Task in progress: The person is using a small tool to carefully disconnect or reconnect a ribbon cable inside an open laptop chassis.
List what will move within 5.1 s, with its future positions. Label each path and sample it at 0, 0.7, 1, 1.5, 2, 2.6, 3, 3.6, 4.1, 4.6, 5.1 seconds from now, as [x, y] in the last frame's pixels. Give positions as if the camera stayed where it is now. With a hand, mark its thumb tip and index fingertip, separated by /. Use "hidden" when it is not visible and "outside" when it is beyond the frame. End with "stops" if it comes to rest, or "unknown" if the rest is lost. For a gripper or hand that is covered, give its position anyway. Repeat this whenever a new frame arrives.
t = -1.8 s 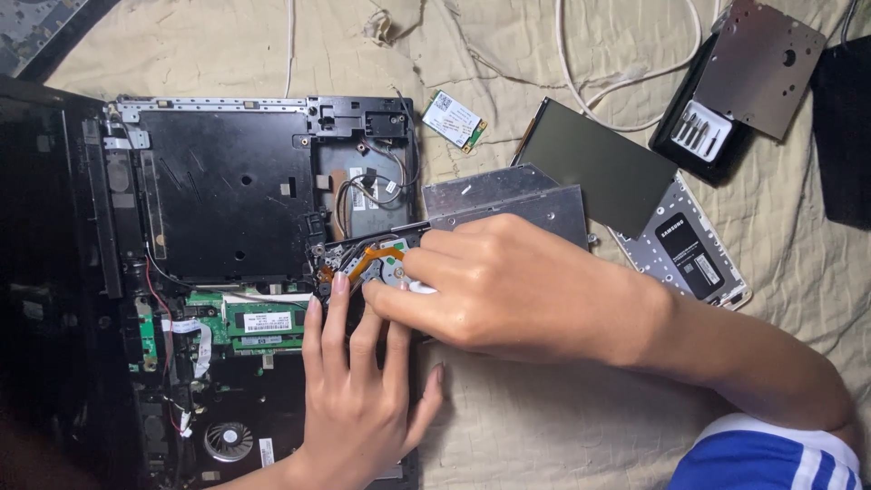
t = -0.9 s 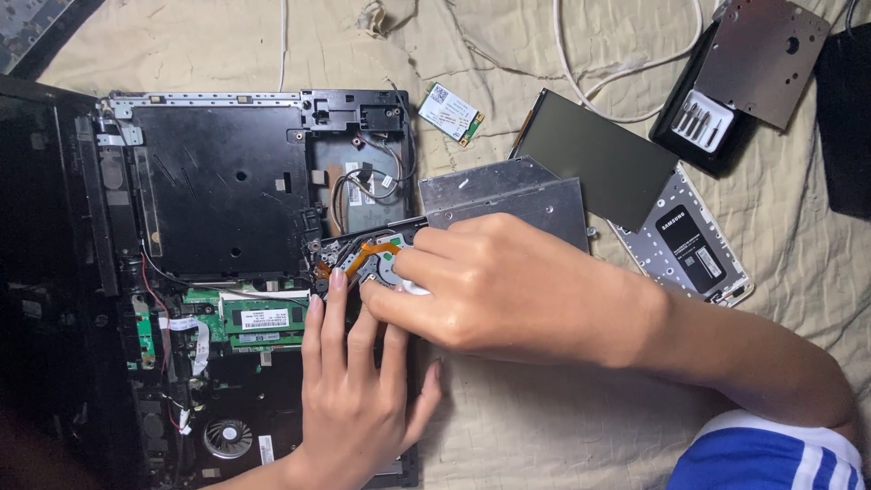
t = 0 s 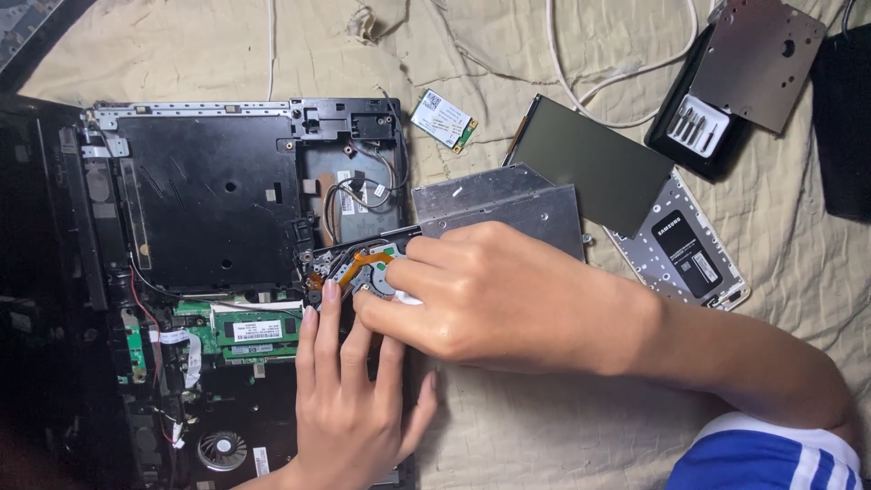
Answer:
right hand: [408, 304]/[383, 288] [407, 303]/[367, 284] [406, 303]/[366, 284] [407, 305]/[372, 287] [404, 308]/[377, 294] [405, 308]/[374, 292] [405, 307]/[374, 292] [403, 310]/[372, 291] [411, 303]/[370, 281] [412, 299]/[371, 279] [414, 295]/[380, 278]

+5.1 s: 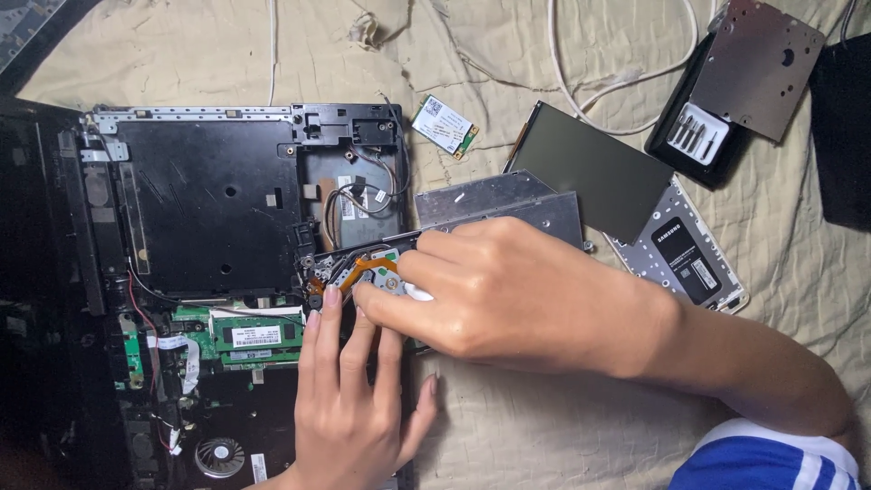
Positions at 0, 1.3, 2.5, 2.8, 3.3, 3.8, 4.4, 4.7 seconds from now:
small white screwdriver: [418, 293] [415, 292] [415, 292] [415, 295] [410, 299] [406, 301] [399, 304] [396, 304]
left hand: [433, 378]/[391, 316] [433, 375]/[392, 311] [434, 376]/[392, 312] [434, 374]/[393, 315] [433, 374]/[393, 312] [435, 373]/[385, 309] [433, 374]/[372, 307] [432, 375]/[373, 307]
right hand: [414, 298]/[381, 280] [415, 298]/[379, 278] [416, 299]/[377, 277] [414, 296]/[380, 282] [408, 302]/[373, 285] [405, 310]/[377, 292] [393, 309]/[369, 295] [380, 299]/[353, 290]

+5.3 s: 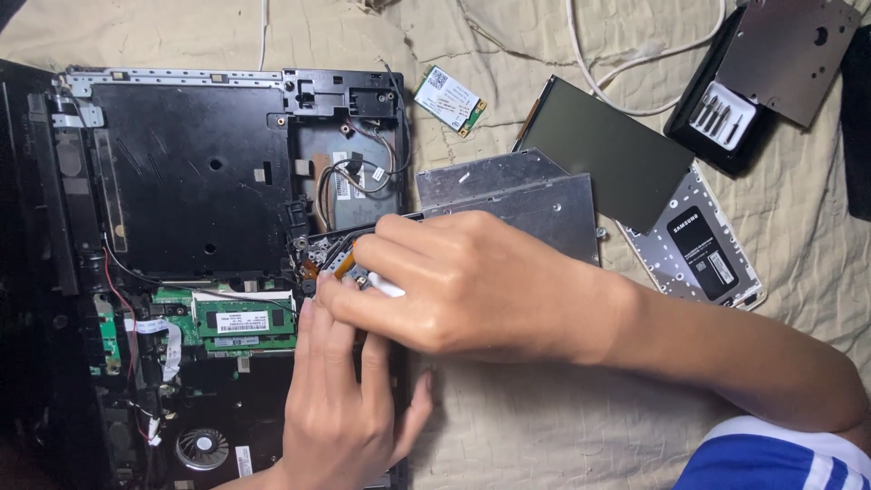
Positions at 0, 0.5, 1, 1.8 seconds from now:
small white screwdriver: [386, 286] [403, 268] hidden hidden
right hand: [368, 285]/[338, 279] [374, 270]/[353, 265] [403, 262]/[372, 247] [400, 281]/[369, 263]

